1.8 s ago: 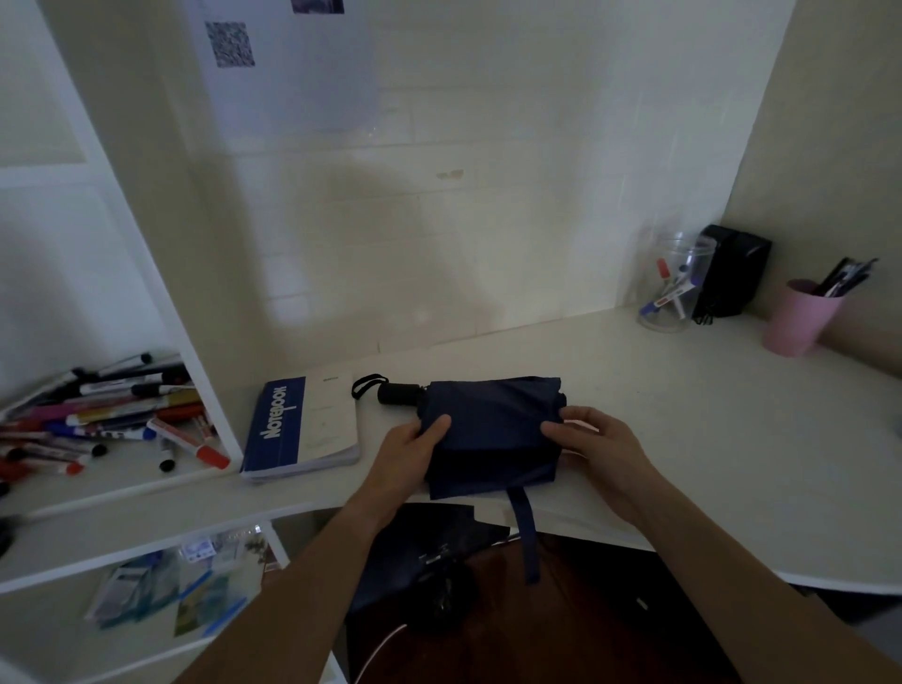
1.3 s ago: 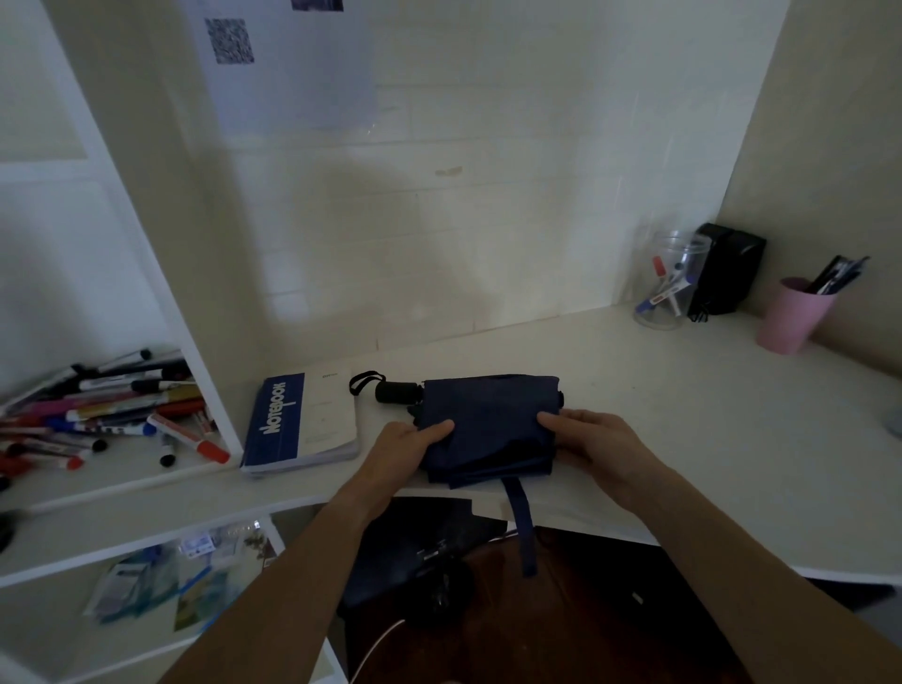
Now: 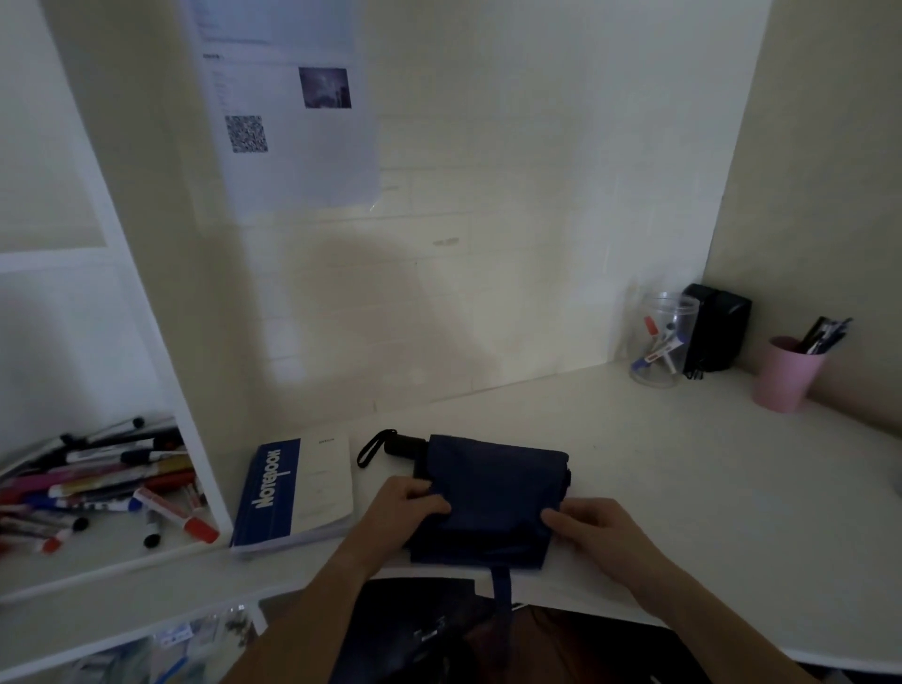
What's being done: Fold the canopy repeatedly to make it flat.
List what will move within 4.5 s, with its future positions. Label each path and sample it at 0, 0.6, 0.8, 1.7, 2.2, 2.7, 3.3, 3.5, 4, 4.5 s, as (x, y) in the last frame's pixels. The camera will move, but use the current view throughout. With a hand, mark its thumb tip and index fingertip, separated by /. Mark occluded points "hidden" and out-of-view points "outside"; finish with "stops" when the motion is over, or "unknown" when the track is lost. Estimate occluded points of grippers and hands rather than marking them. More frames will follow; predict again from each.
navy blue folding umbrella: (488, 491) (485, 500) (482, 500) (487, 492) (519, 485) (518, 480) (515, 474) (520, 489) (522, 474) (525, 484)
left hand: (453, 508)/(437, 526) (439, 514)/(403, 526) (439, 516)/(408, 542) (470, 547)/(480, 500) (528, 539)/(522, 491) (526, 543)/(522, 493) (529, 548)/(522, 497) (527, 558)/(522, 503) (537, 560)/(532, 493) (532, 554)/(531, 505)
right hand: (540, 508)/(558, 542) (539, 540)/(571, 574) (531, 501)/(546, 502) (501, 562)/(506, 533) (547, 430)/(555, 446) (541, 435)/(537, 436) (527, 529)/(510, 469) (550, 565)/(535, 503) (536, 496)/(523, 475) (547, 552)/(534, 494)

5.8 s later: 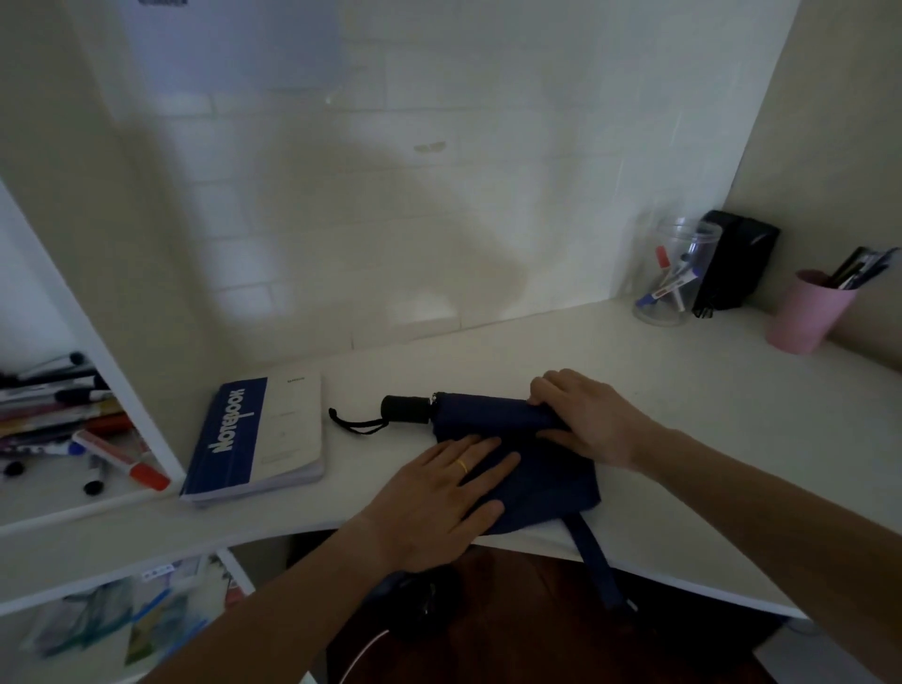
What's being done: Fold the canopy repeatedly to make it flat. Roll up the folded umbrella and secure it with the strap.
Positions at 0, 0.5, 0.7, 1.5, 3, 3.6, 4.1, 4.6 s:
navy blue folding umbrella: (505, 434) (515, 450) (521, 453) (530, 454) (562, 492) (569, 499) (566, 503) (574, 512)
left hand: (498, 499)/(510, 450) (493, 440)/(498, 398) (491, 445)/(496, 411) (506, 459)/(504, 425) (562, 516)/(554, 478) (559, 520)/(559, 506) (573, 518)/(574, 474) (575, 533)/(573, 496)
right hand: (538, 433)/(539, 409) (553, 442)/(546, 423) (558, 452)/(550, 423) (572, 444)/(566, 429) (629, 522)/(609, 500) (618, 491)/(608, 479) (608, 496)/(606, 486) (606, 514)/(586, 488)

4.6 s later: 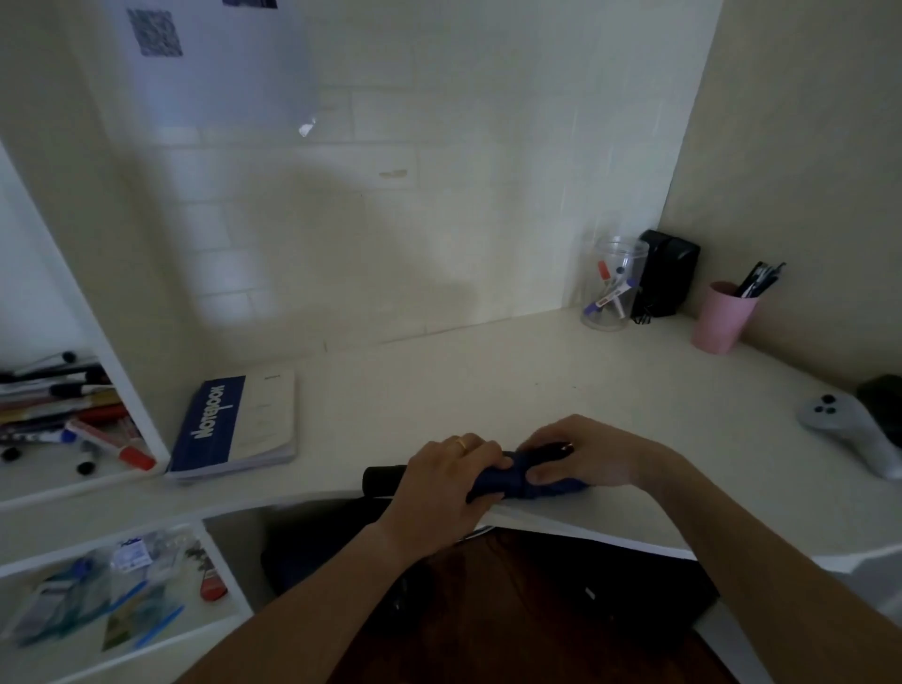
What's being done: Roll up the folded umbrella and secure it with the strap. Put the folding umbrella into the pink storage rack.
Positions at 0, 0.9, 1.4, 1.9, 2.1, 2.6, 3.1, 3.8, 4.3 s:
navy blue folding umbrella: (505, 477) (488, 410) (523, 432) (511, 455) (528, 483) (540, 439) (516, 396) outside outside
left hand: (504, 493)/(503, 463) (555, 375)/(539, 369) (601, 347)/(589, 360) (532, 259)/(485, 333) (477, 223)/(534, 251) (687, 446)/(636, 401) (614, 420)/(567, 463) outside/(658, 658) outside
right hand: (530, 477)/(517, 458) (457, 442)/(471, 427) (529, 551)/(572, 513) (504, 575)/(519, 463) unknown

